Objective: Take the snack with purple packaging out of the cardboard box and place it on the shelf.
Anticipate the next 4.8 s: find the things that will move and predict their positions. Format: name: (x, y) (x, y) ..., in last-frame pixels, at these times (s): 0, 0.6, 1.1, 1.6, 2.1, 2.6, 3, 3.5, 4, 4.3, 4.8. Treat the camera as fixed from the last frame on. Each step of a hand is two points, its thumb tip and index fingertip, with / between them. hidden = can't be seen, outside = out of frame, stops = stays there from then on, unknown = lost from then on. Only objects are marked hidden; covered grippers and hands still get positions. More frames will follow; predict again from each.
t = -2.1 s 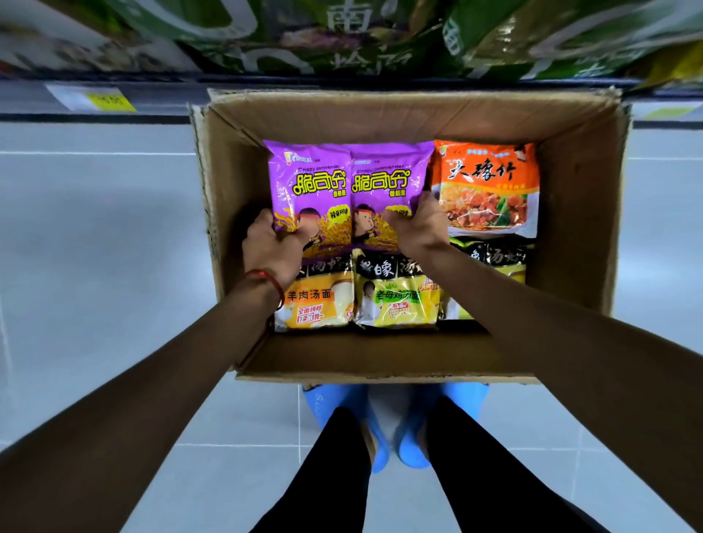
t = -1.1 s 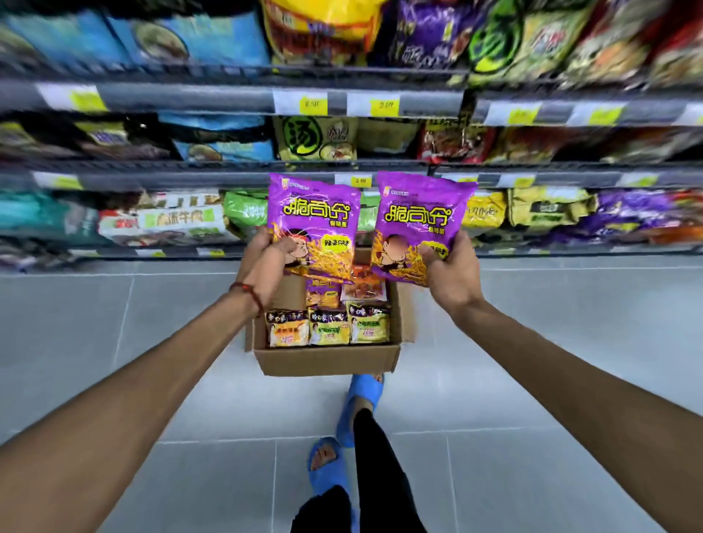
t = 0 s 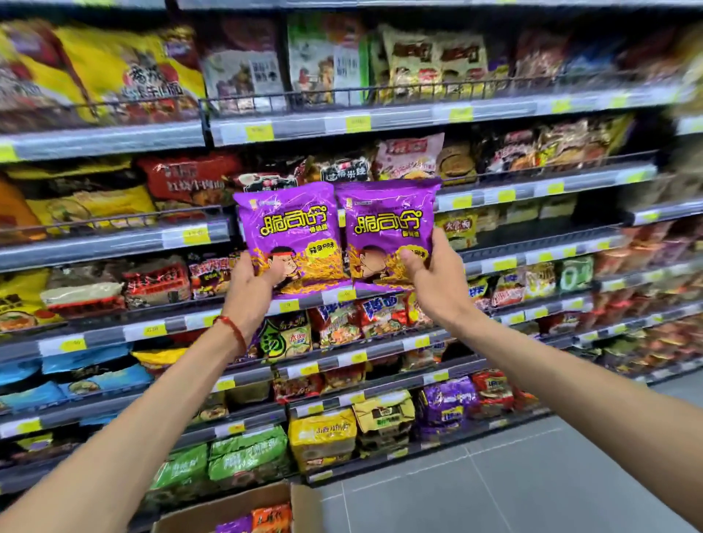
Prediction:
purple snack bag: (292, 238) (391, 93) (453, 54) (480, 46) (467, 48) (488, 46) (515, 51) (507, 61) stops
purple snack bag: (389, 233) (474, 104) (527, 66) (535, 45) (499, 64) (511, 61) hidden hidden hidden hidden hidden
left hand: (282, 258)/(272, 249) (390, 113)/(386, 102) (459, 64)/(441, 57) (473, 56)/(471, 50) (459, 49)/(454, 46) (488, 50)/(467, 51) (505, 57)/(497, 59) (508, 70)/(480, 66) (515, 57)/(505, 64) (515, 92)/(509, 89) (432, 240)/(418, 243)
right hand: (405, 247)/(408, 234) (487, 114)/(491, 107) (534, 74)/(537, 70) (549, 39)/(545, 54) (503, 72)/(511, 68) (527, 63)/(530, 65) (561, 63)/(557, 67) (568, 64)/(561, 70) (558, 82)/(553, 86) (534, 118)/(530, 119) (448, 233)/(449, 231)

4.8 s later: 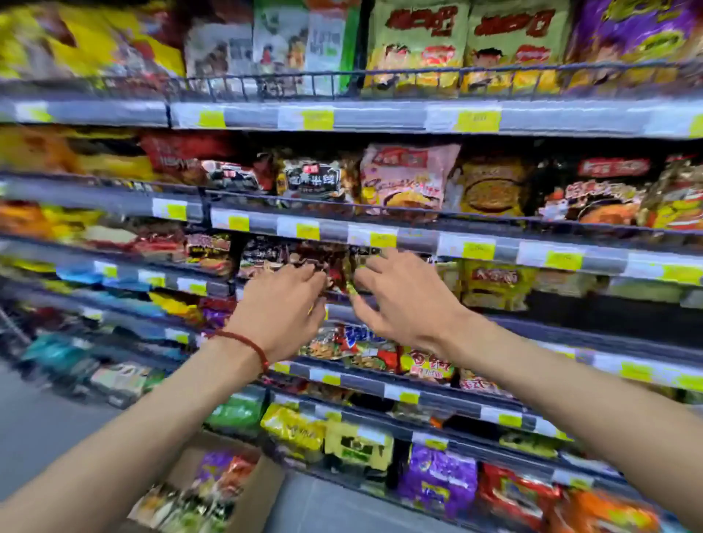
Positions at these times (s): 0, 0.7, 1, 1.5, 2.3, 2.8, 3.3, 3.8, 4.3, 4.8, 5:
purple snack bag: (213, 470) (213, 470) (213, 470) (213, 470) (213, 470) (204, 475) (198, 467) (177, 460) (177, 461) (160, 449) (152, 444)
purple snack bag: hidden hidden hidden hidden hidden hidden (213, 471) (211, 474) (205, 477) (194, 464) (187, 461)
left hand: (324, 298)/(315, 295) (142, 370)/(141, 374) (140, 357)/(140, 360) (126, 388)/(128, 392) (167, 477)/(171, 476) (196, 482)/(196, 475) (193, 470)/(190, 468) (174, 467)/(171, 465) (172, 467)/(169, 466) (157, 453)/(157, 450) (145, 449)/(146, 445)
right hand: (353, 296)/(372, 292) (169, 372)/(186, 373) (169, 359)/(187, 360) (148, 386)/(158, 394) (181, 480)/(188, 478) (200, 494)/(206, 489) (200, 488)/(205, 484) (198, 487)/(221, 482) (197, 487)/(207, 491) (190, 471)/(202, 473) (183, 468)/(194, 472)

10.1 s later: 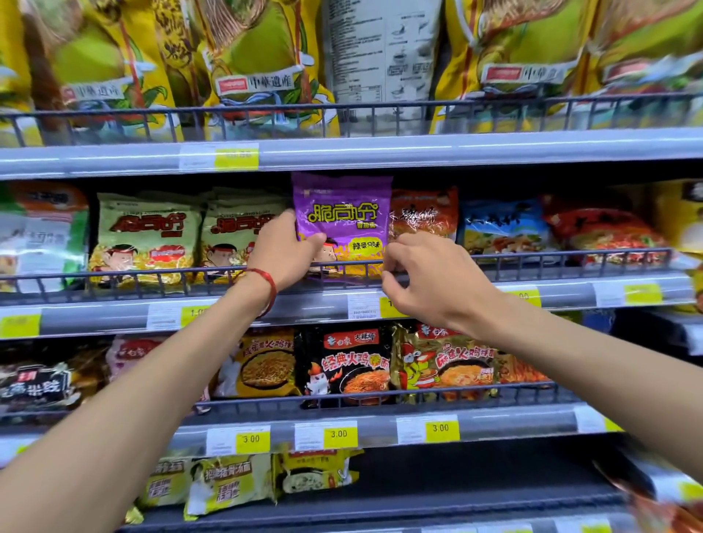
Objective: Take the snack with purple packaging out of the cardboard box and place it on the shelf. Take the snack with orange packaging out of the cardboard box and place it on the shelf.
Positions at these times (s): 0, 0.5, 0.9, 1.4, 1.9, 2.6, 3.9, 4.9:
left hand: (324, 232)/(310, 236) (300, 261)/(282, 234) (235, 412)/(225, 398) outside outside outside outside outside
right hand: (385, 273)/(395, 277) (355, 312)/(365, 317) (295, 430)/(314, 420) outside outside outside outside outside

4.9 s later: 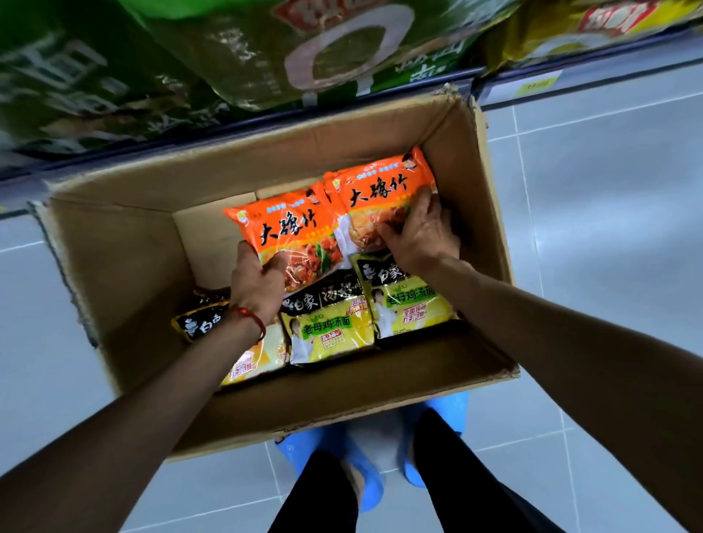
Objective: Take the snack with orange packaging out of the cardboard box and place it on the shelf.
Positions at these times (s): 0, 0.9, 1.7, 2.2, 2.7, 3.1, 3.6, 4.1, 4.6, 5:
orange snack bag: (290, 237) (273, 247) hidden hidden hidden hidden hidden hidden hidden hidden
orange snack bag: (382, 199) (409, 212) hidden hidden hidden hidden hidden hidden hidden hidden
left hand: (282, 249)/(268, 238) (268, 272)/(243, 252) unknown
right hand: (380, 225)/(429, 184) (416, 235)/(441, 213) unknown

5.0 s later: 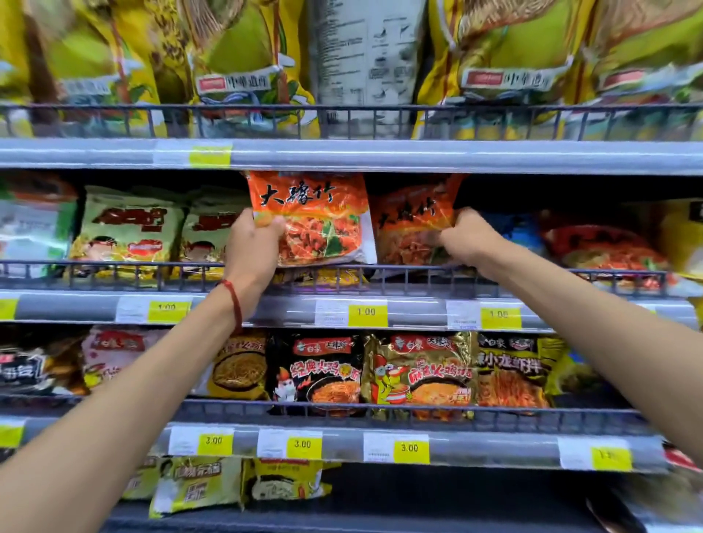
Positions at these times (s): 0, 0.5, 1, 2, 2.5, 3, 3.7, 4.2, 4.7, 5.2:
orange snack bag: (311, 219) (318, 221) (398, 220) (423, 233) (424, 236) (424, 236) hidden hidden hidden hidden
orange snack bag: (413, 225) (411, 233) (457, 229) hidden hidden hidden hidden hidden hidden hidden
left hand: (279, 215)/(280, 213) (285, 218)/(288, 216) (382, 213)/(362, 208) (392, 241)/(376, 236) (378, 264)/(380, 258) (130, 531)/(115, 532) outside outside outside outside
right hand: (417, 238)/(433, 232) (408, 248)/(434, 238) (466, 240)/(482, 247) (489, 257)/(483, 269) (427, 305)/(426, 310) outside/(221, 528) outside outside outside outside

